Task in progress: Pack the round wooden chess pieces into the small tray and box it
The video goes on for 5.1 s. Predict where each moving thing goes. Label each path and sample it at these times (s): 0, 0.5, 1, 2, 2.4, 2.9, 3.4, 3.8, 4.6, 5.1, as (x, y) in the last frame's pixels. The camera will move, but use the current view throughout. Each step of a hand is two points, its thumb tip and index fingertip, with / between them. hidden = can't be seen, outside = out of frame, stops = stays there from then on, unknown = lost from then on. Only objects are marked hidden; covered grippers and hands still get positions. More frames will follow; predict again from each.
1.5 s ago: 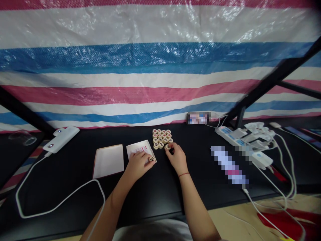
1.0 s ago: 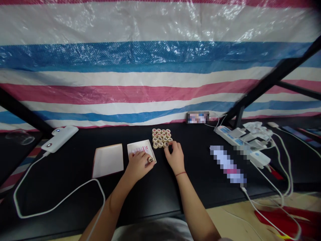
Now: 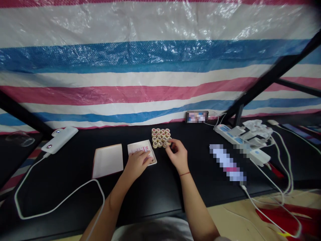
folded white chessboard sheet with red lines: (141, 151) (141, 151) (141, 151) (141, 151) (141, 151) (138, 155) (138, 156) (151, 148) (163, 159) (165, 160)
round wooden chess piece: hidden hidden (153, 158) (170, 145) stops
left hand: (151, 158)/(151, 153) (150, 160)/(150, 161) (151, 162)/(151, 163) (153, 167)/(149, 156) (153, 166)/(149, 157) (138, 152)/(136, 149) (137, 168)/(130, 161) (134, 167)/(131, 166) (132, 155)/(131, 155) (134, 161)/(133, 167)
right hand: (168, 146)/(167, 142) (174, 146)/(172, 146) (155, 157)/(152, 158) (170, 147)/(172, 145) (170, 147)/(171, 145) (150, 149)/(148, 150) (140, 153)/(140, 150) (159, 148)/(157, 147) (159, 158)/(156, 159) (138, 166)/(139, 168)

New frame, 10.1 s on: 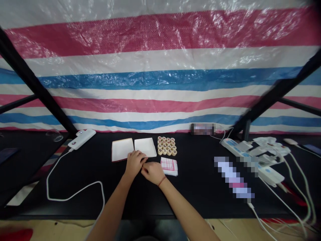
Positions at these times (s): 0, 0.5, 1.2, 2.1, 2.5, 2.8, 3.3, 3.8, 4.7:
small white square tray: (145, 148) (146, 147) (146, 161) (156, 172) stops
folded white chessboard sheet with red lines: (169, 166) (169, 166) (159, 161) (155, 172) stops
pair of round wooden chess pieces: (160, 139) (160, 139) (160, 139) (160, 139) (156, 137) (152, 136) (148, 164) (152, 164) (147, 165)
left hand: (146, 157)/(145, 157) (146, 159)/(146, 160) (144, 174)/(145, 170) (137, 167)/(139, 165) (136, 166)/(138, 163) (136, 169)/(139, 160) (142, 174)/(143, 169) (149, 166)/(150, 157) (149, 167)/(152, 160)
right hand: (144, 168)/(145, 171) (146, 166)/(146, 170) (160, 163)/(158, 163) (155, 144)/(154, 142) (157, 139)/(157, 138) (153, 137)/(153, 135) (149, 167)/(144, 164) (155, 167)/(151, 163) (162, 138)/(162, 136)

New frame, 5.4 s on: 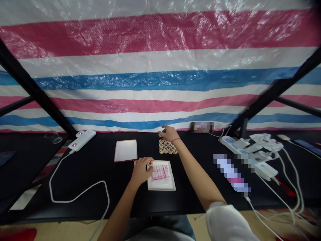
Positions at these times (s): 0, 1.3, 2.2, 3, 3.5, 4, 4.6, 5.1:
pair of round wooden chess pieces: (161, 133) (158, 165) (156, 164) (150, 162) (151, 162) hidden hidden hidden
pair of round wooden chess pieces: hidden (170, 138) (170, 138) (167, 135) (166, 134) (157, 165) (165, 165) (159, 165)
left hand: (150, 167)/(154, 161) (153, 168)/(157, 162) (156, 167)/(159, 162) (151, 164)/(156, 160) (155, 164)/(156, 154) (153, 170)/(155, 163) (156, 168)/(155, 167) (156, 166)/(156, 160)
right hand: (159, 134)/(161, 129) (159, 167)/(155, 164) (167, 146)/(164, 148) (166, 139)/(167, 136) (163, 134)/(164, 134) (153, 166)/(153, 161) (164, 167)/(165, 162) (161, 167)/(159, 165)

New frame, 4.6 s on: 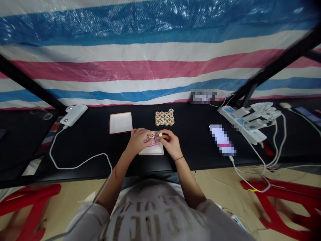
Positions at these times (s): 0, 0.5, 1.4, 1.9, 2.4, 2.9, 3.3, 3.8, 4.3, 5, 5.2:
pair of round wooden chess pieces: (171, 111) (171, 111) (163, 113) (159, 114) (154, 127) (161, 123) (161, 129) (158, 133) stops
left hand: (152, 138)/(150, 138) (151, 137)/(152, 131) (152, 137)/(155, 134) (152, 134)/(152, 125) (150, 132)/(151, 127) (159, 138)/(159, 134) (155, 138)/(156, 132) (153, 137)/(155, 134) (150, 138)/(153, 131) (143, 138)/(149, 130) (142, 137)/(149, 131)
right hand: (158, 137)/(160, 133) (157, 138)/(154, 136) (167, 109)/(171, 109) (159, 111)/(159, 112) (152, 127)/(153, 126) (157, 124)/(160, 122) (159, 131)/(159, 126) (158, 136)/(156, 133) (158, 136)/(156, 134) (154, 113)/(156, 112) (154, 115)/(155, 113)

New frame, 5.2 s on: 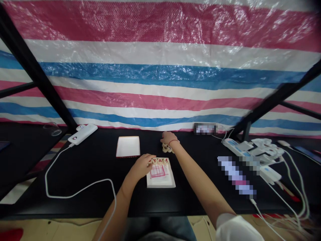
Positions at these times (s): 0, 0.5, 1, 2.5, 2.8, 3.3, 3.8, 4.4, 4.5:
pair of round wooden chess pieces: (162, 141) (158, 151) (165, 152) hidden hidden hidden hidden hidden hidden
pair of round wooden chess pieces: hidden hidden hidden hidden hidden hidden (158, 150) (157, 163) (154, 162)
left hand: (149, 165)/(157, 158) (155, 162)/(156, 151) (150, 170)/(150, 169) (147, 162)/(152, 161) (147, 161)/(151, 160) (146, 161)/(149, 160) (150, 164)/(151, 153) (149, 161)/(150, 160) (148, 161)/(149, 161)
right hand: (162, 142)/(162, 140) (157, 150)/(157, 147) (160, 152)/(160, 150) (166, 149)/(164, 147) (166, 140)/(167, 138) (166, 143)/(166, 139) (156, 148)/(156, 146) (160, 166)/(157, 165) (161, 169)/(155, 167)

